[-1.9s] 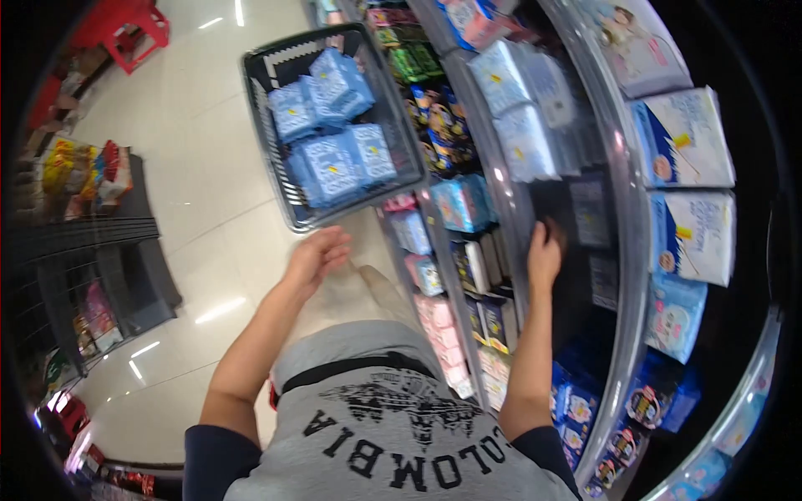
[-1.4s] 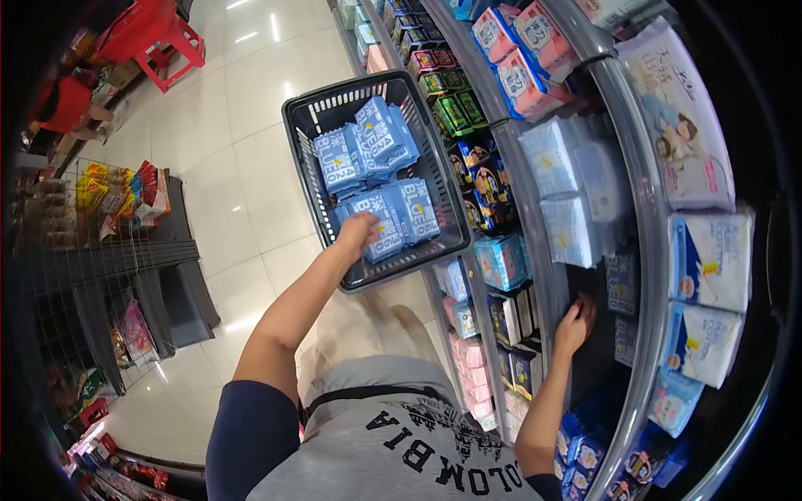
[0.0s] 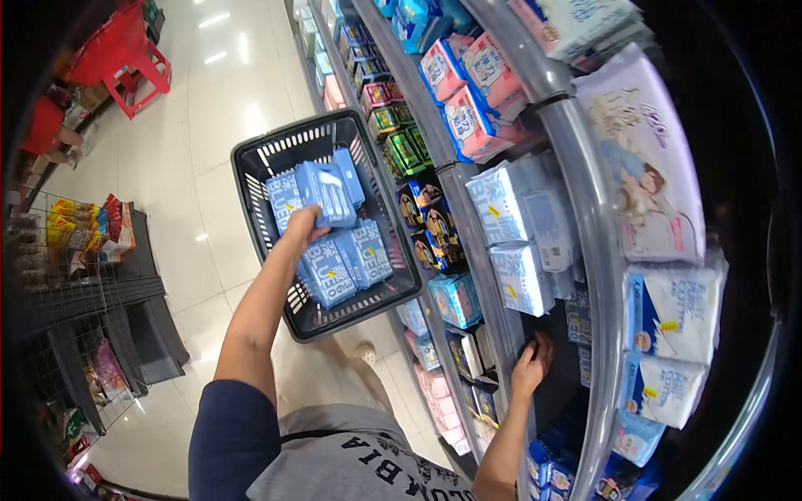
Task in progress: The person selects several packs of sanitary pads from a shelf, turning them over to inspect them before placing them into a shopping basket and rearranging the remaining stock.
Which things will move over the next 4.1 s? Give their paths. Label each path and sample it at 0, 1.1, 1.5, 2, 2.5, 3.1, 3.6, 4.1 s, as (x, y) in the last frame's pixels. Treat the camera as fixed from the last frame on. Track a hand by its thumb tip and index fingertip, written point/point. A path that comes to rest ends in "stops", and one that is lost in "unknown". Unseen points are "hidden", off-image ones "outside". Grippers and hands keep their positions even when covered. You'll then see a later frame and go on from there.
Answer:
blue sanitary pad pack: (326, 194) (525, 407) (566, 401) (573, 386) (583, 375) (581, 375) (581, 387) (581, 387)
left hand: (321, 212)/(323, 212) (475, 462)/(498, 442) (449, 448)/(463, 433) (431, 443)/(437, 428) (419, 440)/(425, 423) (412, 436)/(417, 419) (397, 415)/(400, 396) (326, 298)/(311, 277)
right hand: (534, 343)/(537, 334) (497, 434)/(505, 413) (551, 425)/(571, 412) (573, 397)/(595, 387) (581, 386)/(600, 376) (580, 385)/(594, 381) (551, 383)/(567, 373) (529, 347)/(531, 343)

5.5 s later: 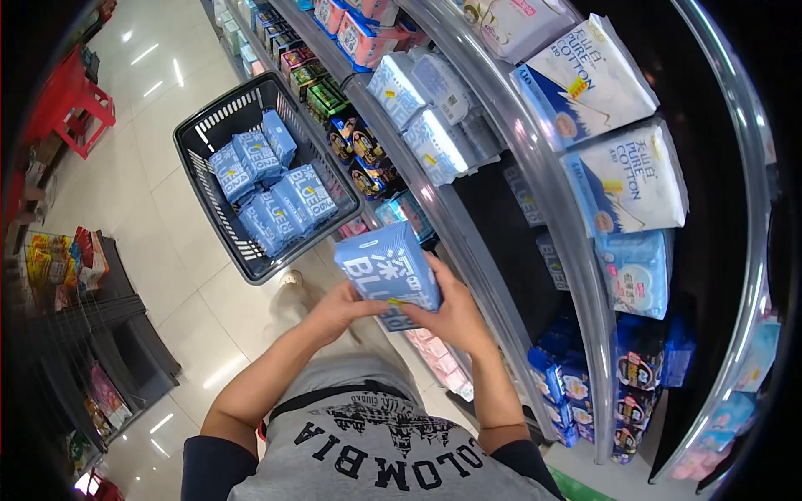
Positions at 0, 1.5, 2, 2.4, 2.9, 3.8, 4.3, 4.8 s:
blue sanitary pad pack: (388, 273) (515, 196) (517, 200) (517, 200) (513, 209) (517, 194) stops
left hand: (383, 307)/(388, 280) (306, 305)/(310, 295) (310, 303)/(314, 294) (298, 301)/(304, 292) (297, 296)/(302, 288) (291, 301)/(296, 293) (290, 286)/(295, 278) (269, 225)/(267, 222)
right hand: (408, 308)/(424, 253) (526, 217)/(548, 202) (542, 261)/(553, 253) (486, 232)/(497, 217) (512, 240)/(532, 228) (528, 221)/(548, 209) (522, 221)/(545, 208) (468, 214)/(475, 211)

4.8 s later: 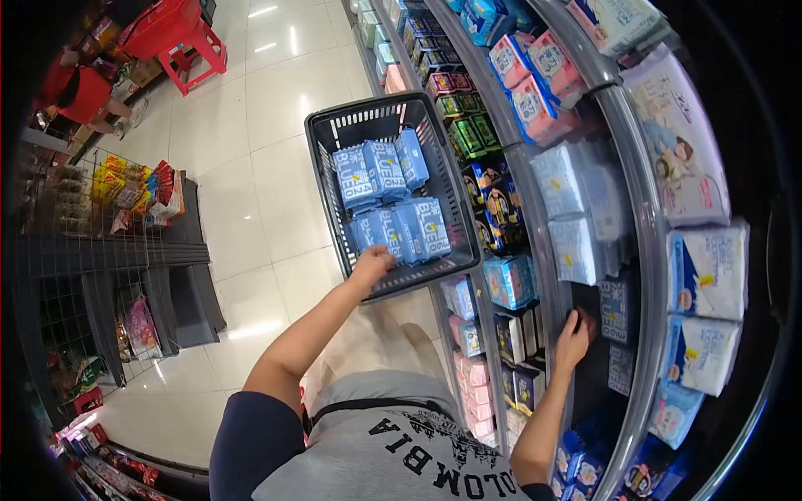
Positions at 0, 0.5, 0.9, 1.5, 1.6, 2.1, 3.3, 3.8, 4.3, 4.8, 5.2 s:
blue sanitary pad pack: (385, 168) (386, 164) (387, 161) (441, 262) (485, 306) (601, 393) (612, 375) stops
left hand: (393, 256)/(389, 250) (391, 184)/(384, 191) (390, 171)/(387, 183) (428, 308)/(427, 302) (461, 355)/(462, 340) (503, 405)/(508, 391) (440, 355)/(439, 344) (407, 273)/(400, 264) (421, 177)/(400, 173) (426, 173)/(401, 170) (409, 171)/(403, 175)
right hand: (575, 313)/(579, 309) (576, 313)/(580, 310) (577, 313)/(580, 311) (575, 330)/(585, 315) (548, 350)/(564, 327) (593, 415)/(615, 403) (599, 375)/(610, 367) (580, 312)/(583, 306) (578, 312)/(582, 310) (576, 329)/(582, 328) (576, 317)/(585, 313)

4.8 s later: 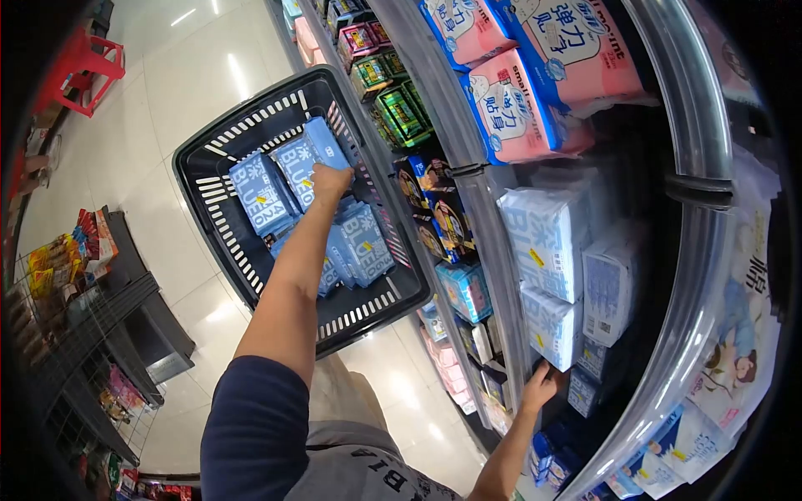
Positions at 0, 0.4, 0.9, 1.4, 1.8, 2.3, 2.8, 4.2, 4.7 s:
blue sanitary pad pack: (328, 150) (317, 154) (311, 246) (482, 452) (557, 429) (574, 419) (572, 397) stops
left hand: (349, 171)/(318, 170) (326, 176)/(320, 180) (297, 302)/(301, 284) (461, 489)/(473, 479) (467, 483)/(479, 473) (434, 460)/(438, 448) (440, 458)/(445, 444) (339, 263)/(320, 235) (363, 239)/(336, 217)
right hand: (545, 363)/(553, 357) (546, 361)/(557, 353) (543, 394)/(556, 386) (466, 488)/(501, 448) (553, 459)/(577, 435) (573, 443)/(584, 434) (567, 424)/(589, 417) (545, 350)/(555, 342) (544, 350)/(556, 343)

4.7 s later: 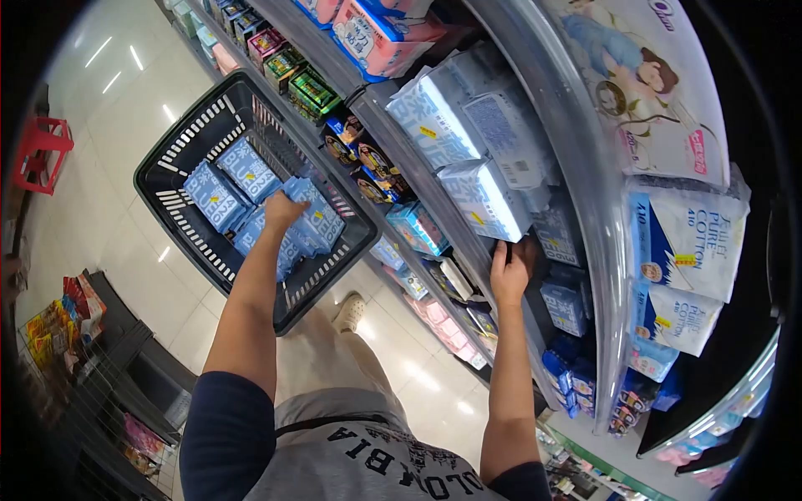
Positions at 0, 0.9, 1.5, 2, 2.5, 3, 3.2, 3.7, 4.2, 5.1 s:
blue sanitary pad pack: (316, 213) (415, 357) (556, 280) (547, 250) stops
blue sanitary pad pack: (297, 224) (297, 224) (297, 224) (297, 224) (297, 224) (297, 224) (297, 224) (298, 208) (290, 247) (508, 353)
left hand: (306, 204)/(280, 194) (382, 377)/(368, 333) (388, 374)/(379, 346) (343, 363)/(332, 343) (326, 321)/(313, 303) (276, 235)/(259, 218) (281, 218)/(263, 202) (293, 219)/(277, 214) (260, 258)/(253, 249) (464, 348)/(452, 351)
right hand: (500, 244)/(512, 236) (473, 376)/(480, 331) (559, 310)/(583, 287) (551, 276)/(578, 259) (503, 274)/(506, 257) (498, 262)/(502, 249) (492, 261)/(501, 248) (491, 263)/(502, 249) (506, 271)/(522, 248) (520, 365)/(530, 335)

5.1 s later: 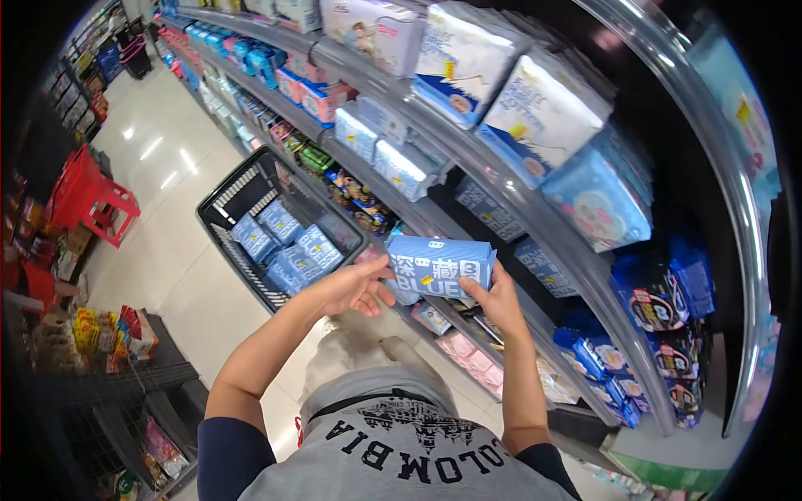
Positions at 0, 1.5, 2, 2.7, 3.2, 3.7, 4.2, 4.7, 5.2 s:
blue sanitary pad pack: (439, 268) (490, 239) (483, 228) (470, 205) (479, 211) (483, 213) (479, 216) (477, 220) (487, 224)
blue sanitary pad pack: (253, 238) (253, 238) (253, 238) (253, 238) (253, 238) (256, 234) (256, 234) (261, 220) (408, 286)
left hand: (381, 253)/(397, 286) (471, 234)/(456, 218) (431, 251)/(426, 242) (283, 261)/(285, 260) (265, 246)/(263, 246) (270, 242)/(250, 256) (271, 233)/(275, 241) (262, 226)/(268, 231) (398, 336)/(397, 311)
right hand: (460, 282)/(469, 259) (514, 269)/(532, 252) (502, 259)/(530, 246) (473, 229)/(497, 192) (469, 227)/(496, 194) (470, 230)/(496, 193) (466, 232)/(498, 202) (499, 216)/(512, 216) (417, 311)/(435, 273)

